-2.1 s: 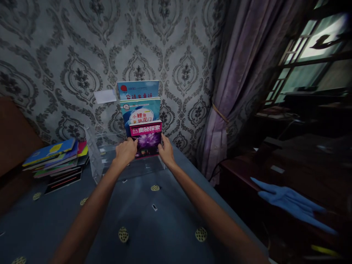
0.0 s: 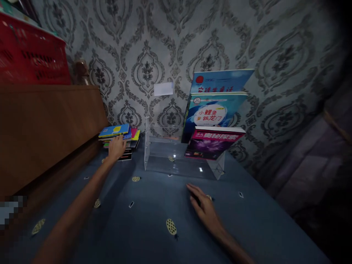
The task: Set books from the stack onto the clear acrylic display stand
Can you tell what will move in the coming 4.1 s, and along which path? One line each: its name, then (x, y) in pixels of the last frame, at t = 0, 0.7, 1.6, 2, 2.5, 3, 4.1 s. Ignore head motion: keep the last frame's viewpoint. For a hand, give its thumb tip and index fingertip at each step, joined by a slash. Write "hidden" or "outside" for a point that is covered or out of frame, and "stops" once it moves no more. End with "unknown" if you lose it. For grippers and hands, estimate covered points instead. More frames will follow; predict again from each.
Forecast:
blue book with yellow heart: (114, 131) (115, 131) (123, 173) (124, 176) (129, 195) (149, 218) (162, 229)
left hand: (125, 141)/(124, 139) (124, 133)/(123, 132) (117, 163)/(113, 160) (123, 167)/(118, 161) (132, 183)/(131, 172) (155, 202)/(154, 184) (154, 208)/(153, 195)
right hand: (191, 196)/(184, 185) (187, 201)/(180, 192) (184, 201)/(177, 194) (183, 202)/(178, 195) (182, 204)/(178, 196) (179, 209)/(175, 198) (169, 219)/(163, 205)

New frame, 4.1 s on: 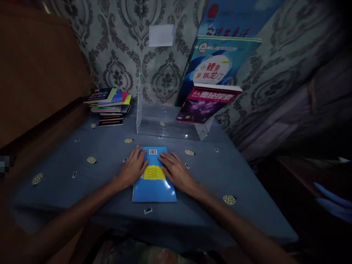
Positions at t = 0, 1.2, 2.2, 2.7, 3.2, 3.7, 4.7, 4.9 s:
left hand: (147, 161)/(146, 152) (146, 160)/(147, 153) (165, 162)/(169, 153) (168, 174)/(174, 165) (170, 200)/(181, 190) (170, 224)/(185, 210) (155, 141)/(160, 143) (153, 139)/(160, 142)
right hand: (160, 167)/(155, 159) (166, 154)/(161, 145) (172, 147)/(166, 138) (171, 148)/(165, 140) (171, 149)/(163, 141) (170, 150)/(163, 143) (159, 162)/(154, 153) (145, 166)/(140, 157)

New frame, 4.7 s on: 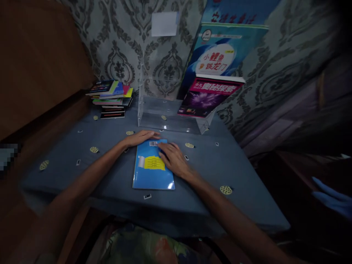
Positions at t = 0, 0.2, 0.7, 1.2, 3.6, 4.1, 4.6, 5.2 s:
blue book with yellow heart: (153, 164) (153, 163) (152, 164) (152, 164) (151, 183) (167, 145) (156, 148) (155, 153)
left hand: (155, 132)/(161, 135) (153, 130)/(160, 134) (153, 129)/(160, 135) (154, 132)/(160, 137) (157, 195)/(167, 195) (137, 150)/(146, 142) (145, 150)/(141, 136) (143, 144)/(144, 137)
right hand: (159, 153)/(155, 144) (146, 156)/(141, 148) (135, 161)/(130, 153) (125, 204)/(121, 184) unknown

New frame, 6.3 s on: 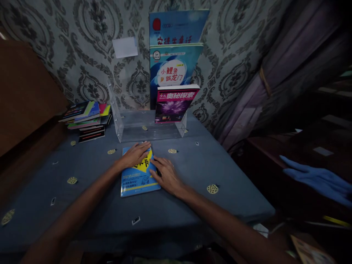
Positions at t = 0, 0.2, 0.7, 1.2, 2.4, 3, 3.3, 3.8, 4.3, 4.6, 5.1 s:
blue book with yellow heart: (139, 170) (139, 171) (139, 167) (138, 167) (139, 170) (139, 170) (136, 169) (119, 169) stops
left hand: (148, 153)/(152, 146) (150, 157)/(154, 150) (154, 189)/(163, 179) (154, 201)/(163, 187) (113, 207)/(126, 193) (160, 204)/(163, 189) (162, 201)/(163, 190) (133, 174)/(134, 172) (145, 165)/(144, 154) (143, 164)/(144, 154) (141, 162)/(140, 157)
right hand: (150, 170)/(147, 161) (154, 165)/(150, 155) (159, 157)/(156, 151) (157, 160)/(151, 156) (152, 163)/(147, 161) (153, 163)/(148, 164) (149, 155)/(145, 155) (149, 156)/(145, 155) stops

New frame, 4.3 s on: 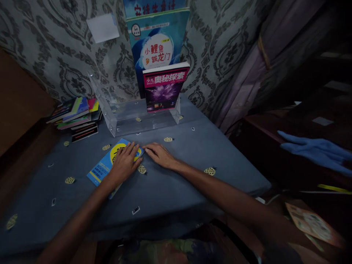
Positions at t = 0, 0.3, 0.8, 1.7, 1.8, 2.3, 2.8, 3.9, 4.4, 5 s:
blue book with yellow heart: (114, 167) (114, 167) (114, 166) (140, 166) (140, 166) (142, 166) (139, 165) (138, 163) (139, 168) (140, 163)
left hand: (141, 157)/(140, 146) (140, 156)/(139, 146) (136, 154)/(135, 149) (126, 153)/(127, 145) (127, 154)/(127, 145) (133, 151)/(134, 142) (141, 149)/(144, 139) (153, 200)/(158, 179) (136, 170)/(136, 156) (122, 141)/(123, 139)
right hand: (145, 149)/(139, 149) (146, 148)/(140, 146) (146, 149)/(139, 147) (129, 153)/(126, 145) (129, 152)/(126, 145) (137, 148)/(135, 140) (145, 152)/(142, 142) (162, 197)/(150, 184) (142, 169)/(139, 155) (142, 153)/(142, 142)

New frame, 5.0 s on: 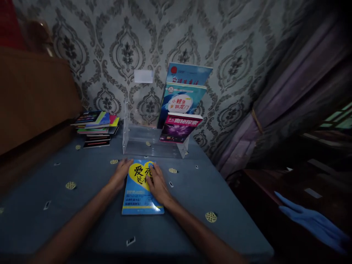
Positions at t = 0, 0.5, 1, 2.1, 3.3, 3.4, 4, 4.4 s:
blue book with yellow heart: (142, 186) (149, 157) (151, 210) (148, 190) (148, 186) stops
left hand: (131, 159)/(132, 157) (128, 127)/(138, 136) (149, 220)/(149, 228) (140, 172)/(142, 162) (154, 179)/(158, 165) (155, 181)/(160, 168) (157, 226)/(171, 210) (154, 215)/(161, 205)
right hand: (146, 176)/(148, 165) (159, 146)/(158, 140) (165, 231)/(151, 225) (143, 172)/(144, 161) (160, 159)/(154, 155) (159, 159)/(154, 156) (154, 165)/(151, 159) (137, 177)/(133, 168)

